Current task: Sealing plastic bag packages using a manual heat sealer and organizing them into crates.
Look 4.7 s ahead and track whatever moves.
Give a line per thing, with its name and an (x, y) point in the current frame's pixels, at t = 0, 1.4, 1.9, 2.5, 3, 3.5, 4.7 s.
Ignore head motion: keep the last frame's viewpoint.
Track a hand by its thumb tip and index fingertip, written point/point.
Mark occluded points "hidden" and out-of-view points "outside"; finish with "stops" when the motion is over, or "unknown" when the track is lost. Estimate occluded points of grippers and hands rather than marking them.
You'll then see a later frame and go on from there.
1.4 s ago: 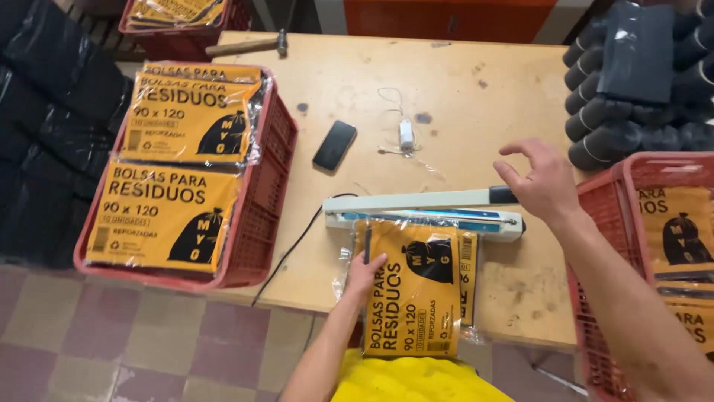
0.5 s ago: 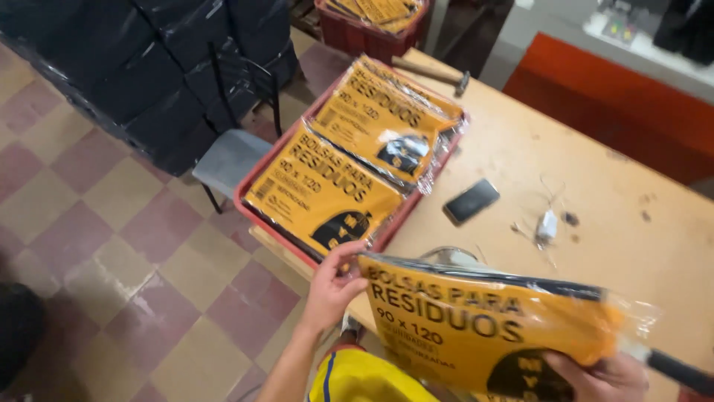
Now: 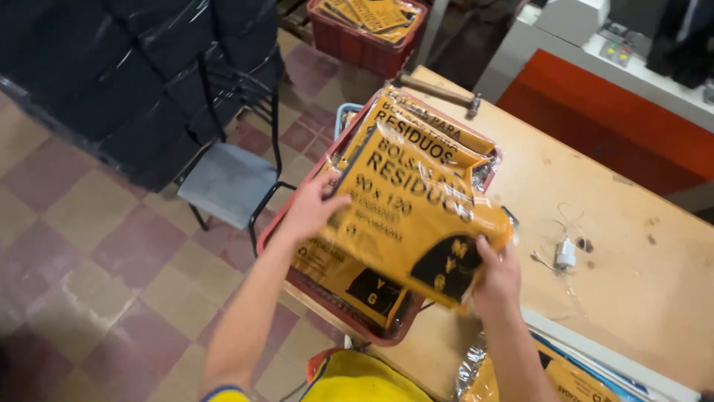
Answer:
yellow pack of garbage bags: (411, 218) (408, 155) stops
right hand: (479, 239)/(485, 227) outside outside outside outside outside (589, 392)/(587, 391)

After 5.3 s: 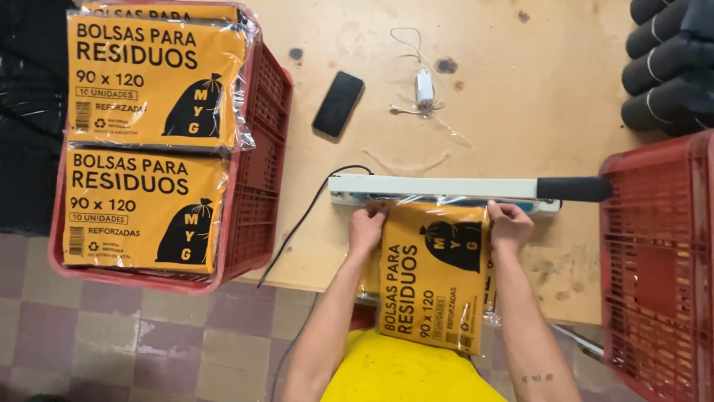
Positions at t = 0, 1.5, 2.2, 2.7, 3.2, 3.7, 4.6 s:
yellow pack of garbage bags: (433, 274) (429, 268) (429, 261) (431, 259) (431, 261) (434, 285) outside
left hand: (390, 209)/(387, 212) (376, 200)/(376, 200) (383, 204)/(380, 209) (382, 205)/(381, 208) (384, 203)/(381, 207) (386, 203)/(382, 204) (340, 362)/(336, 356)
right hand: (493, 203)/(494, 207) (579, 137)/(582, 133) (536, 166)/(538, 167) (535, 167)/(536, 168) (534, 165)/(536, 168) (536, 162)/(542, 166) (365, 354)/(341, 327)

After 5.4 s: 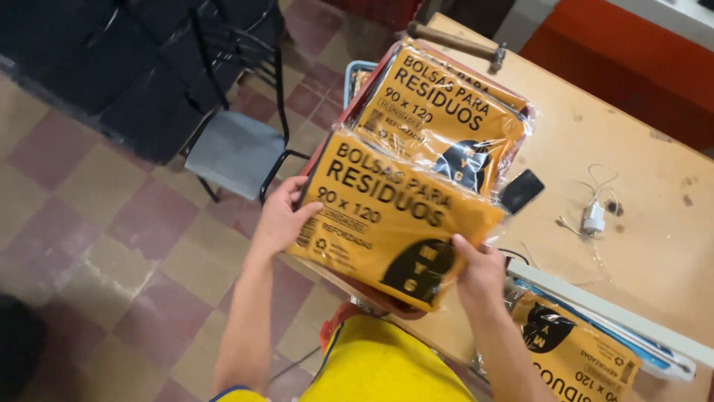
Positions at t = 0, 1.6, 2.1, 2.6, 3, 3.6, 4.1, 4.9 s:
yellow pack of garbage bags: (393, 218) hidden hidden hidden (367, 215) stops
yellow pack of garbage bags: outside outside outside outside outside outside outside (579, 389)
right hand: (451, 236)/(459, 227) outside outside outside outside outside outside (616, 358)/(618, 359)

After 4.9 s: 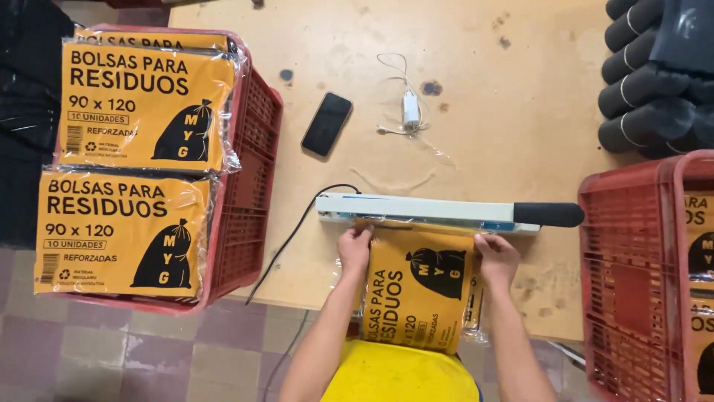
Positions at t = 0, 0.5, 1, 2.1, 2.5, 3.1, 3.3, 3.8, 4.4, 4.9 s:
yellow pack of garbage bags: (419, 290) (417, 288) (418, 286) (417, 289) (421, 285) (415, 285) (415, 285) (415, 282) (436, 316) (386, 346)
left hand: (378, 229)/(375, 232) (375, 229)/(371, 228) (375, 227)/(370, 225) (371, 228)/(369, 231) (374, 226)/(369, 228) (369, 230)/(365, 230) (369, 230)/(366, 229) (375, 227)/(369, 227) (401, 282)/(397, 283) (362, 349)/(360, 350)
right hand: (475, 237)/(477, 237) (477, 233)/(476, 234) (477, 223)/(477, 227) (528, 171)/(541, 175) (521, 177)/(531, 181) (521, 177)/(529, 181) (520, 176)/(528, 182) (527, 170)/(531, 179) (514, 266)/(519, 252) (424, 351)/(426, 342)

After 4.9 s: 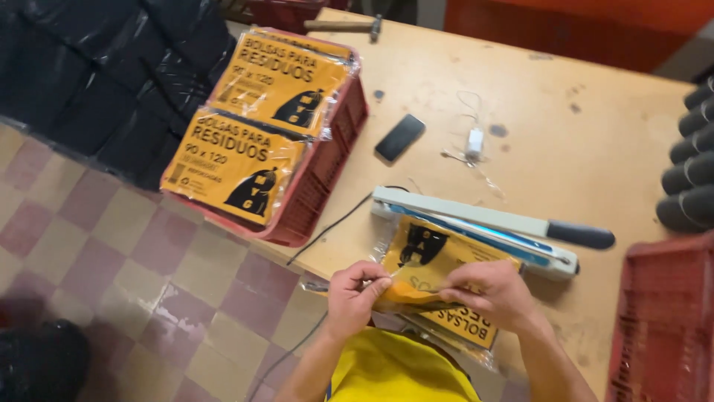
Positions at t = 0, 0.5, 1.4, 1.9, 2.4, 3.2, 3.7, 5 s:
yellow pack of garbage bags: (407, 296) (339, 249) (233, 158) (231, 167) stops
yellow pack of garbage bags: outside outside outside outside outside outside outside (430, 306)
left hand: (389, 279)/(387, 280) (262, 211)/(270, 196) (195, 161)/(182, 148) (303, 178)/(304, 173) unknown
right hand: (441, 295)/(444, 292) (405, 258)/(409, 249) (272, 189)/(286, 180) (388, 269)/(390, 258) outside outside outside (461, 304)/(465, 298)

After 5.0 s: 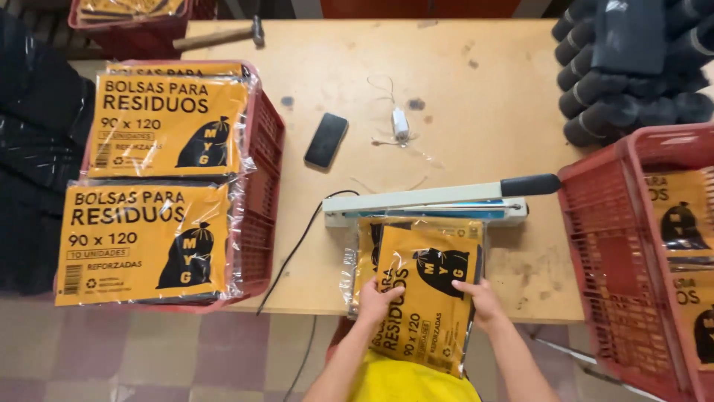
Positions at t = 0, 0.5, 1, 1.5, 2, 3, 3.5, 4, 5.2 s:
yellow pack of garbage bags: (424, 296) (419, 278) (427, 283) (425, 282) (423, 284) (424, 280) (424, 274) (424, 276) (413, 307)
white heat sealer with black handle: (424, 204) (424, 204) (424, 204) (424, 204) (424, 204) (423, 214) (420, 214) (421, 214) (443, 205)
left hand: (405, 287)/(395, 280) (379, 254)/(373, 258) (384, 263)/(388, 268) (380, 224)/(376, 227) (374, 225)/(372, 229) (374, 227)/(374, 232) (374, 226)/(374, 233) (376, 224)/(376, 231) (393, 289)/(394, 295)
right hand: (451, 282)/(451, 274) (446, 252)/(457, 250) (473, 247)/(476, 248) (469, 224)/(469, 225) (467, 222)/(468, 226) (505, 184)/(508, 185) (502, 184)/(505, 188) (500, 183)/(502, 188) (436, 302)/(414, 260)

